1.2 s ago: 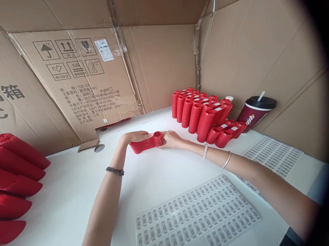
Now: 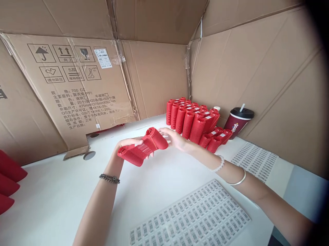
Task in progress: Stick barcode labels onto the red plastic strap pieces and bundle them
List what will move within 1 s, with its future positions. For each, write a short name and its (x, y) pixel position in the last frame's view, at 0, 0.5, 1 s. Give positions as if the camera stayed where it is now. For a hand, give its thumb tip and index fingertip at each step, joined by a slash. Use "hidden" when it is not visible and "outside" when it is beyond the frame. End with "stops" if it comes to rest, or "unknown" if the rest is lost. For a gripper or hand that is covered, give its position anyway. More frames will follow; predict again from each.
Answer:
bundle of red plastic straps: (143, 147) (147, 160) (164, 158)
left hand: (145, 142)/(154, 149) (154, 162)/(159, 159) (171, 154)/(178, 152)
right hand: (158, 130)/(154, 134) (157, 156)/(156, 160) (188, 137)/(179, 149)

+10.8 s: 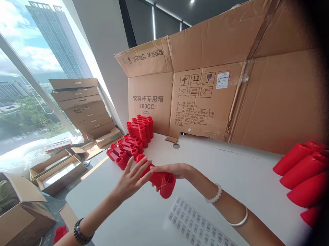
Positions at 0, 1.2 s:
bundle of red plastic straps: (156, 176) (127, 133)
left hand: (148, 176)/(153, 171) (127, 134)/(128, 127)

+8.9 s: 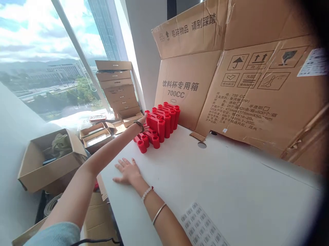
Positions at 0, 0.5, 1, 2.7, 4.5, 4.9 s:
bundle of red plastic straps: hidden hidden hidden (193, 169) (261, 193) (249, 181)
right hand: (112, 179)/(115, 164) (113, 180)/(116, 167) (113, 179)/(116, 164) outside (296, 238)/(293, 243) outside

